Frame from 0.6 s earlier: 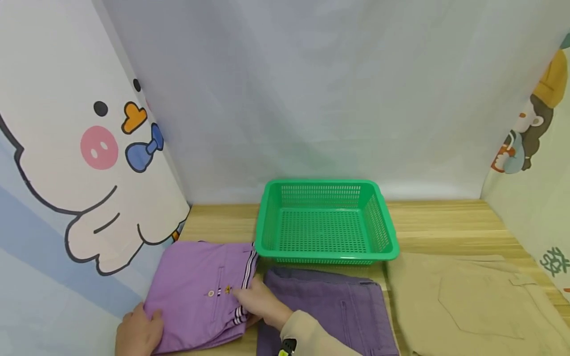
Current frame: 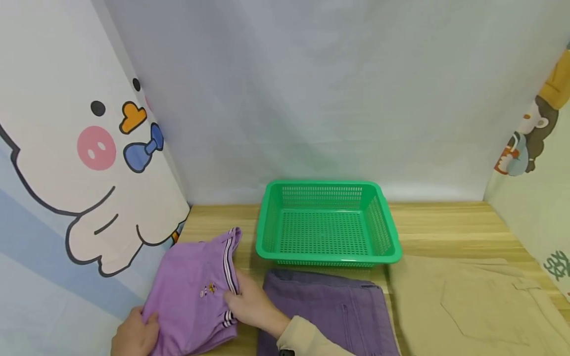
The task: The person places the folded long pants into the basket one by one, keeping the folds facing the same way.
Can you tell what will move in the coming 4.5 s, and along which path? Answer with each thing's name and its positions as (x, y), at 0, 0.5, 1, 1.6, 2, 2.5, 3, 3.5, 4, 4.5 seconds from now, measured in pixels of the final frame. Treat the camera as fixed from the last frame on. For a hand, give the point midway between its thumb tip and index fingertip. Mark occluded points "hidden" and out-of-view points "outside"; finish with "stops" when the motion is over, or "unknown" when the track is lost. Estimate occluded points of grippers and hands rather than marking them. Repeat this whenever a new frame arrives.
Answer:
light purple pants with striped waistband: (192, 294) (193, 290) (203, 278) (227, 262) (250, 252) (277, 242) (300, 229) (315, 223) (317, 222) (320, 224)
left hand: (152, 305) (150, 299) (156, 289) (177, 272) (199, 259) (227, 246) (251, 231) (269, 222) (273, 220) (279, 227)
right hand: (223, 276) (226, 271) (241, 253) (269, 240) (292, 233) (318, 226) (338, 219) (350, 215) (350, 213) (350, 218)

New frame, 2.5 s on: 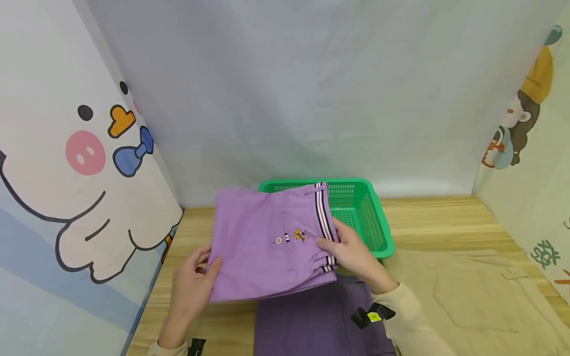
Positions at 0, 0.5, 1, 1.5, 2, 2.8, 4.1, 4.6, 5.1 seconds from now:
light purple pants with striped waistband: (271, 242) (295, 227) (312, 221) (313, 219) (315, 220) stops
left hand: (220, 248) (244, 232) (262, 222) (267, 220) (273, 227) (273, 233) (263, 279) (264, 286) (264, 285)
right hand: (311, 224) (331, 217) (343, 213) (343, 211) (343, 216) (347, 226) (359, 279) (355, 291) (352, 282)

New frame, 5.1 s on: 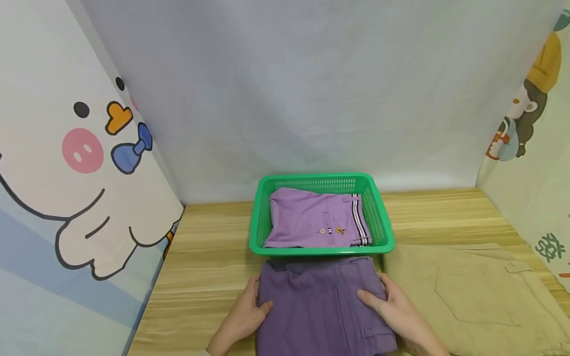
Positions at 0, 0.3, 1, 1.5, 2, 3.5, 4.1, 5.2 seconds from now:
dark purple pants: (322, 310) (324, 307) (326, 306) (327, 307) (327, 300) (318, 277) (316, 259) (315, 229)
left hand: (265, 281) (265, 278) (265, 277) (263, 276) (260, 269) (259, 239) (259, 229) (257, 204)
right hand: (352, 278) (353, 272) (357, 269) (362, 267) (363, 261) (352, 233) (349, 217) (347, 196)

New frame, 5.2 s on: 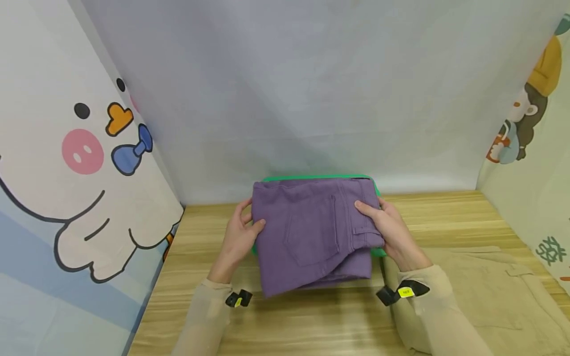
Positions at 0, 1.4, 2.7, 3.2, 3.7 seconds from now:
dark purple pants: (316, 231) (319, 217) (315, 220) (315, 220) (320, 220)
left hand: (258, 206) (268, 204) (278, 213) (278, 214) (306, 205)
right hand: (348, 198) (350, 193) (341, 213) (341, 215) (355, 198)

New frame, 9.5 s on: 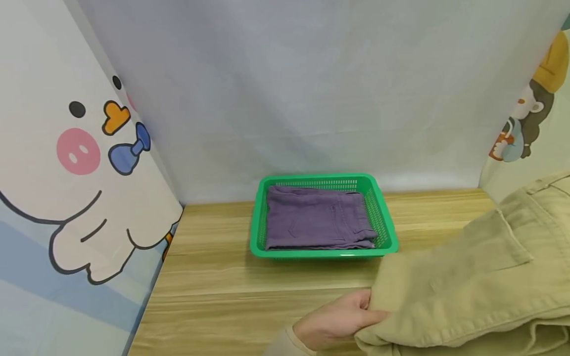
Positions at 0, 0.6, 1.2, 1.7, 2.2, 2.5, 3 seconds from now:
khaki pants: (485, 282) (432, 254) (356, 218) (328, 211) (323, 213) stops
left hand: (386, 303) (325, 249) (283, 215) (270, 207) (265, 205) (266, 209) (288, 203)

